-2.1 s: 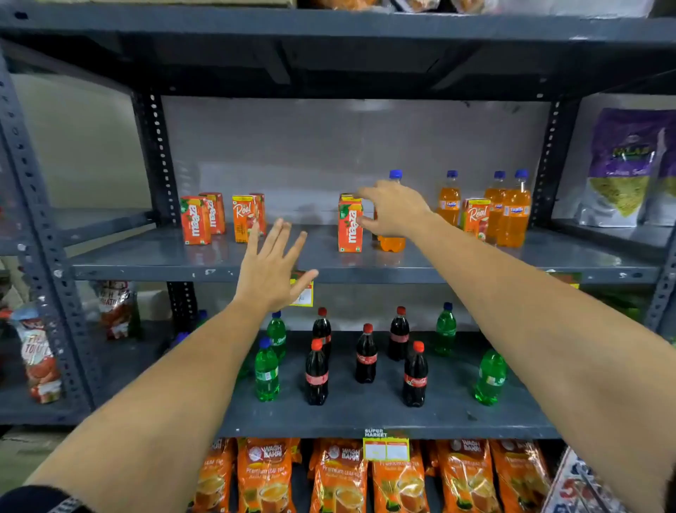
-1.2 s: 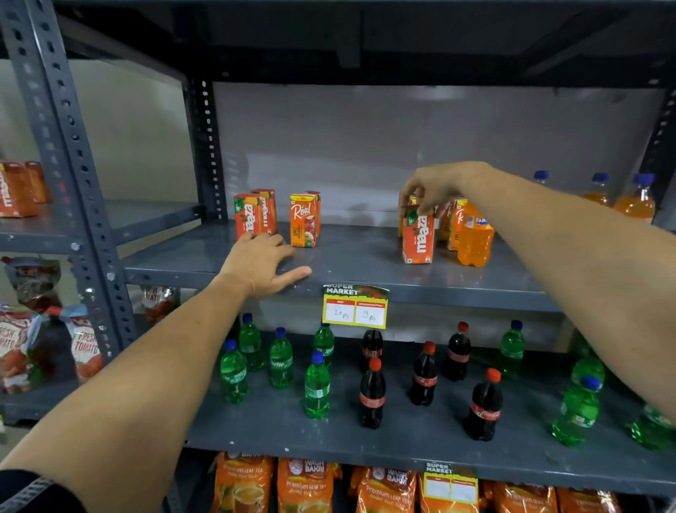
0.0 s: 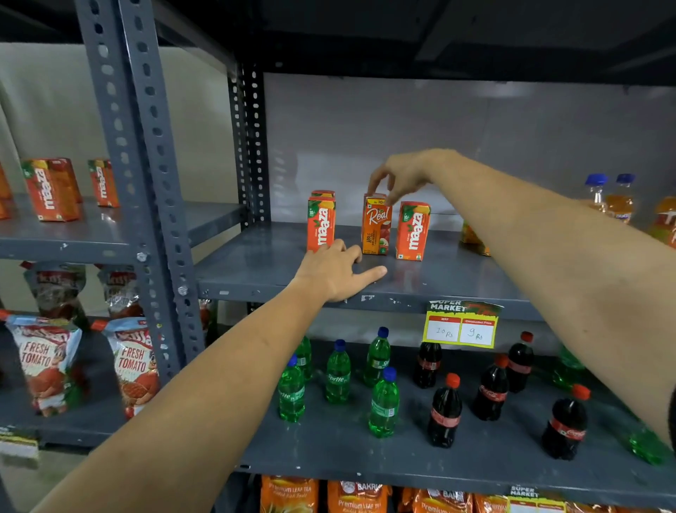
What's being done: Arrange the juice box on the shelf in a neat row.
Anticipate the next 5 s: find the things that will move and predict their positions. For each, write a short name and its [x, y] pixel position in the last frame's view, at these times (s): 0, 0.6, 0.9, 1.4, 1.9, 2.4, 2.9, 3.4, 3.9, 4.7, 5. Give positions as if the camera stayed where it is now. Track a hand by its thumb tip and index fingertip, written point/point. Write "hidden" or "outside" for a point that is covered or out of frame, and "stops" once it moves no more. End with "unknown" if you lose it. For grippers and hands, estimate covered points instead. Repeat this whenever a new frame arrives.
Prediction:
orange Real juice box: [376, 224] [371, 222] [402, 223] [530, 245] [539, 247] stops
orange Real juice box: outside outside outside outside outside outside outside outside [673, 245] [641, 256] [639, 255]
left hand: [380, 268]/[355, 260] [384, 266]/[357, 265] [395, 297]/[363, 268] [554, 333]/[515, 270] [557, 319]/[530, 273] [565, 317]/[526, 275] [644, 335]/[610, 295] [628, 333]/[605, 293] [627, 332]/[609, 292] [627, 327]/[586, 289] [610, 318]/[560, 289]
right hand: [386, 206]/[369, 196] [377, 198]/[359, 196] [409, 195]/[387, 193] [543, 217]/[512, 216] [555, 221]/[524, 216] [578, 208]/[547, 198] [638, 191]/[615, 179] outside/[668, 212] outside/[652, 227] [652, 236]/[625, 233] [658, 220]/[635, 218]

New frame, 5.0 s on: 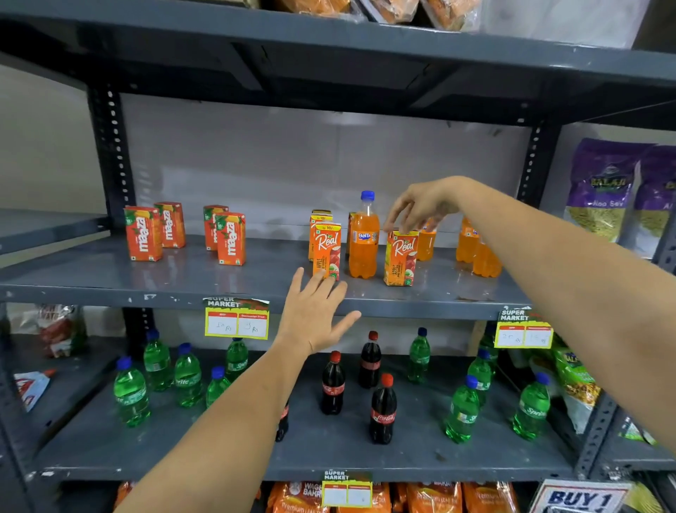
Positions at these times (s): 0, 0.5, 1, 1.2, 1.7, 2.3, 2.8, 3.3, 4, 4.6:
orange Real juice box: [400, 258] [400, 258] [400, 258] [400, 258] [400, 258] [400, 258] [400, 258] [385, 252] [367, 251] [369, 251]
orange Fanta bottle with blue cap: [363, 238] [365, 237] [369, 236] [386, 222] [450, 234] [450, 241] stops
left hand: [356, 309]/[339, 287] [354, 309]/[339, 289] [354, 310]/[338, 289] [356, 308]/[338, 289] [408, 322]/[394, 291] [412, 321]/[396, 292] [390, 322]/[381, 290] [367, 317]/[357, 285] stops
right hand: [400, 228]/[387, 226] [368, 199]/[358, 191] [370, 204]/[364, 203] [393, 191]/[386, 189] [455, 199]/[450, 199] [455, 211]/[449, 208] [403, 235]/[399, 219] [386, 233]/[379, 220] [369, 234]/[367, 221] [384, 232]/[383, 211]

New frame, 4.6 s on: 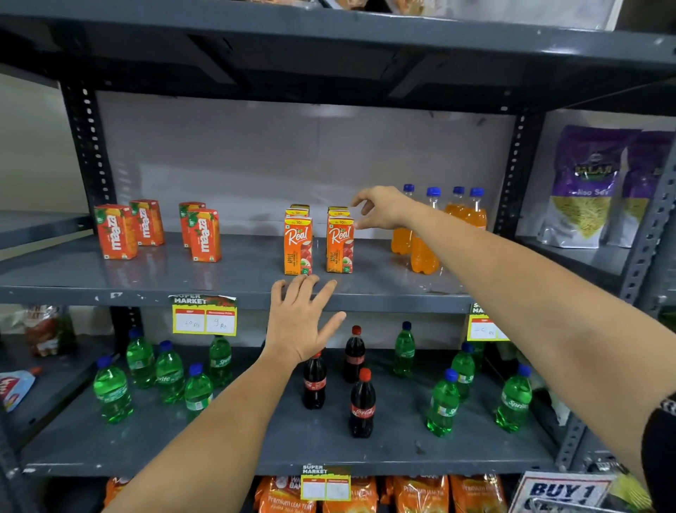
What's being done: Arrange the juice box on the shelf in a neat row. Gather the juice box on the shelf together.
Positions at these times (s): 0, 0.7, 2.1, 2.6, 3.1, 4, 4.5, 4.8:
orange Maaza juice box: [205, 235] [205, 235] [191, 231] [159, 231] [165, 232] stops
orange Maaza juice box: [116, 232] [116, 232] [123, 228] [126, 230] [135, 231] [126, 230] stops
left hand: [338, 309]/[327, 284] [276, 305]/[265, 280] [124, 245]/[118, 206] [124, 244]/[108, 201] [132, 245]/[107, 214] [127, 244]/[105, 245] [262, 250]/[242, 244] [296, 261]/[280, 244]
right hand: [353, 225]/[354, 205] [322, 219]/[332, 209] [174, 241]/[188, 208] [144, 238]/[161, 199] [144, 235]/[177, 216] [175, 236]/[209, 226] [273, 243]/[281, 249] [327, 232]/[337, 235]

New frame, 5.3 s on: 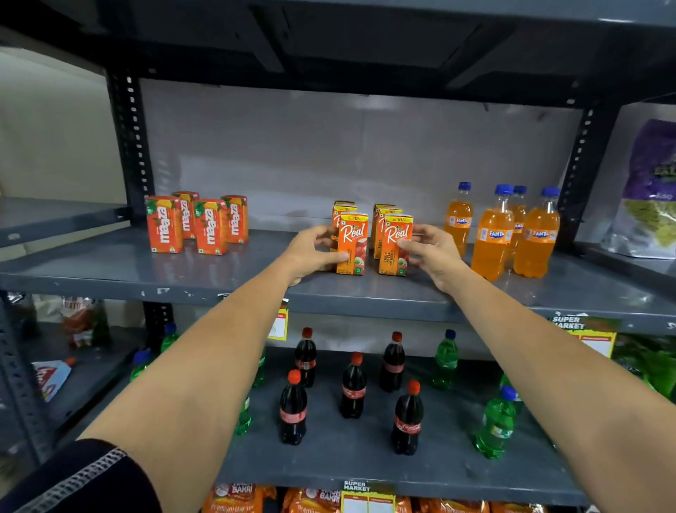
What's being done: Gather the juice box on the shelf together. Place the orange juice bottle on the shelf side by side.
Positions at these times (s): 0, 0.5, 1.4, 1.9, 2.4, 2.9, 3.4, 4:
orange Fanta bottle with blue cap: [493, 236] [493, 236] [493, 236] [493, 236] [487, 235] [476, 235] stops
left hand: [348, 256]/[338, 233] [348, 252]/[339, 229] [345, 256]/[322, 243] [431, 266]/[416, 267] [512, 260]/[475, 237] [505, 259]/[474, 230] [497, 259]/[470, 234] [499, 267]/[468, 243]
right hand: [397, 241]/[406, 230] [395, 247]/[399, 233] [395, 243]/[412, 228] [477, 276]/[479, 268] [547, 251]/[570, 241] [530, 248]/[539, 234] stops

